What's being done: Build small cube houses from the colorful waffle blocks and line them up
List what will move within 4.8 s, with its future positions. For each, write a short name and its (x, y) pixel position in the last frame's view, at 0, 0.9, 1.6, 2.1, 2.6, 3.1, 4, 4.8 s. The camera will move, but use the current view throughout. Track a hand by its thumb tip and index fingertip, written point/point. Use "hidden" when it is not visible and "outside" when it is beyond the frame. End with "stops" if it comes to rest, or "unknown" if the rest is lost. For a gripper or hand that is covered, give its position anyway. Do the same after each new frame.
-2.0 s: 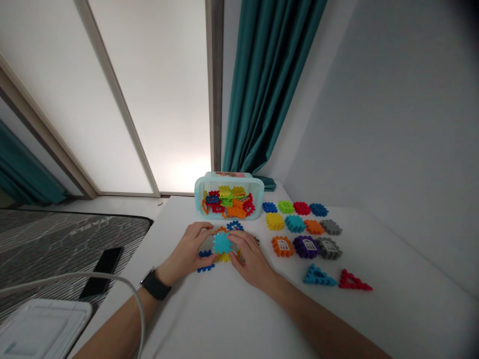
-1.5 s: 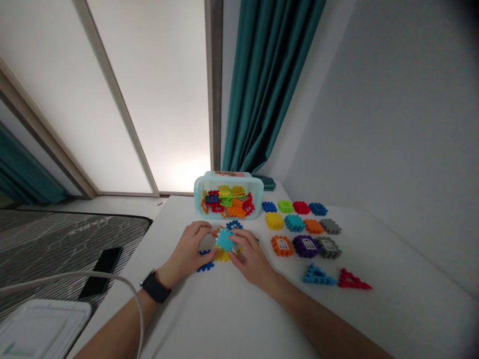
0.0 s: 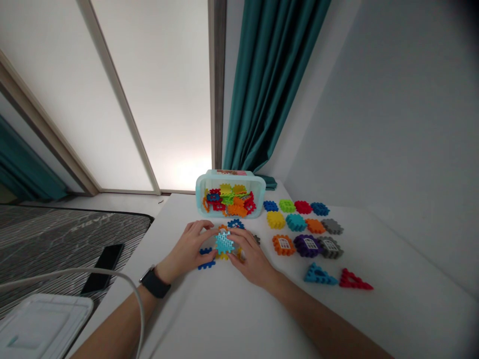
turquoise solid waffle block: (225, 243) (222, 241) (224, 247) (226, 244) (223, 242) (224, 246) (227, 241) (243, 232)
left hand: (213, 250)/(222, 231) (212, 248)/(218, 231) (217, 248)/(221, 243) (223, 257)/(222, 240) (217, 256)/(221, 234) (216, 257)/(224, 231) (218, 251)/(222, 231) (233, 243)/(236, 226)
right hand: (232, 253)/(225, 238) (231, 254)/(225, 241) (232, 251)/(231, 254) (231, 252)/(229, 259) (231, 253)/(226, 252) (231, 257)/(228, 245) (233, 251)/(231, 242) (247, 243)/(245, 235)

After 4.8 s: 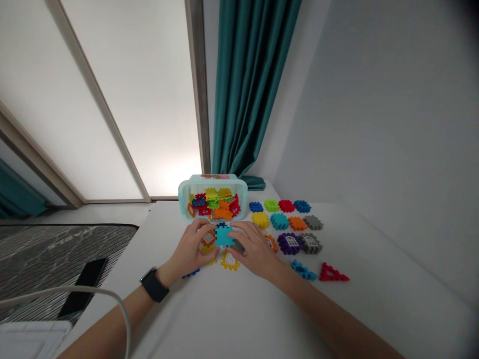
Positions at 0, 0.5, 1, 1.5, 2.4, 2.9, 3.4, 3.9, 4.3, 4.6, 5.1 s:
turquoise solid waffle block: (225, 236) (257, 226) (281, 219) stops
left hand: (216, 248)/(218, 231) (252, 236)/(252, 221) (270, 221)/(274, 213) (273, 222)/(279, 218) (274, 224)/(277, 223) (273, 225)/(276, 223) (272, 224)/(276, 223) (273, 223)/(276, 221) (263, 224)/(264, 223) (246, 224)/(247, 223) (209, 239)/(213, 237)
right hand: (230, 246)/(227, 239) (265, 234)/(260, 225) (289, 224)/(283, 215) (290, 224)/(284, 217) (289, 225)/(282, 217) (288, 226)/(283, 218) (289, 226)/(282, 218) (288, 222)/(280, 214) (279, 222)/(271, 216) (267, 223)/(260, 218) (235, 231)/(229, 227)

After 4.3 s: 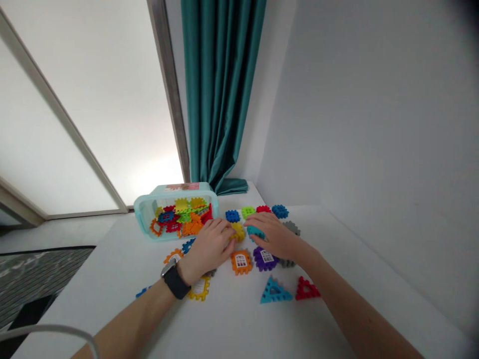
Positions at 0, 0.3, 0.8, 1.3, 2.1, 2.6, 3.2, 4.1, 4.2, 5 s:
orange waffle block with white window: (174, 258) (174, 258) (174, 258) (173, 260) (165, 257) (162, 258) (165, 258) (176, 260) stops
left hand: (233, 240)/(235, 238) (213, 243)/(217, 240) (171, 265)/(176, 261) (162, 272)/(170, 269) (163, 269)/(159, 264) (156, 270)/(155, 260) (156, 271)/(152, 266) (166, 278)/(163, 254) (163, 273)/(161, 254) (161, 273)/(161, 254)
right hand: (252, 235)/(243, 229) (238, 239)/(230, 233) (201, 252)/(196, 247) (186, 281)/(179, 275) (190, 278)/(183, 274) (188, 278)/(182, 275) (185, 266)/(179, 259) (181, 272)/(174, 261) stops

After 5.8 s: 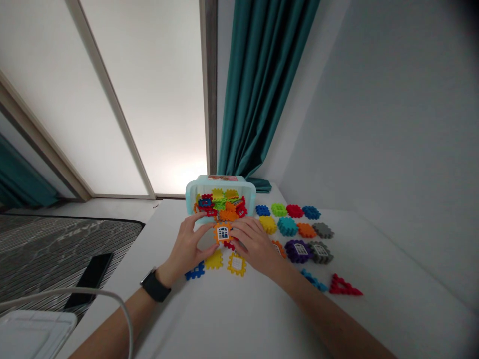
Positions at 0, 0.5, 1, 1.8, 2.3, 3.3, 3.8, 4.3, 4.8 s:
orange waffle block with white window: (222, 233) (253, 230) (273, 238) (272, 238) (272, 239) (267, 233) (268, 233) (268, 234) (274, 240)
left hand: (215, 242)/(215, 227) (248, 241)/(247, 227) (272, 230)/(266, 237) (269, 231)/(263, 237) (269, 231)/(263, 238) (266, 242)/(263, 230) (265, 242)/(265, 227) (261, 242)/(261, 225) (266, 249)/(266, 231)
right hand: (234, 240)/(228, 239) (267, 241)/(260, 237) (281, 232)/(274, 236) (279, 231)/(273, 236) (279, 233)/(275, 240) (282, 242)/(273, 239) (279, 242)/(276, 240) (281, 243)/(277, 240) (284, 250)/(281, 241)

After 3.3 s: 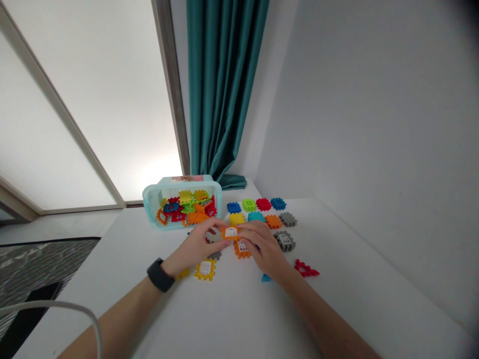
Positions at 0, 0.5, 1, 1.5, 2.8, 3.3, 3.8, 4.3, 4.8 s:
orange waffle block with white window: (231, 232) (232, 232) (233, 233) (239, 238) (243, 245) stops
left hand: (230, 242)/(228, 230) (229, 242)/(228, 226) (226, 242)/(225, 225) (233, 248)/(231, 230) (240, 259)/(238, 242) (240, 259)/(238, 242) (240, 259)/(237, 241) (240, 258)/(238, 232) (211, 250)/(214, 233)
right hand: (244, 239)/(236, 238) (243, 239)/(239, 238) (245, 240)/(240, 238) (248, 246)/(244, 238) (255, 253)/(248, 249) (255, 253)/(249, 250) (253, 255)/(249, 250) (250, 251)/(242, 243) (235, 253)/(229, 246)

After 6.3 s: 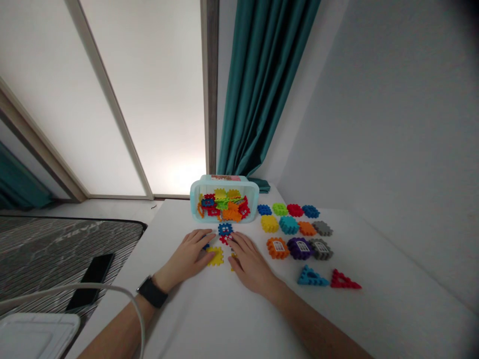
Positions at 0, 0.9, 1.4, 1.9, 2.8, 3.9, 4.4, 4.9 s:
teal-blue window waffle block: (225, 229) (221, 232) (220, 239) (220, 238) (231, 251) (229, 255) (229, 251) (228, 247)
left hand: (212, 253)/(218, 237) (216, 250)/(222, 240) (212, 247)/(215, 245) (213, 246)/(217, 242) (222, 260)/(226, 256) (226, 267)/(228, 244) (215, 248)/(223, 244) (223, 258)/(224, 238)
right hand: (232, 258)/(225, 243) (232, 261)/(223, 250) (233, 261)/(223, 249) (234, 258)/(224, 246) (240, 256)/(230, 253) (235, 251)/(233, 249) (234, 250)/(233, 239) (235, 252)/(233, 237)

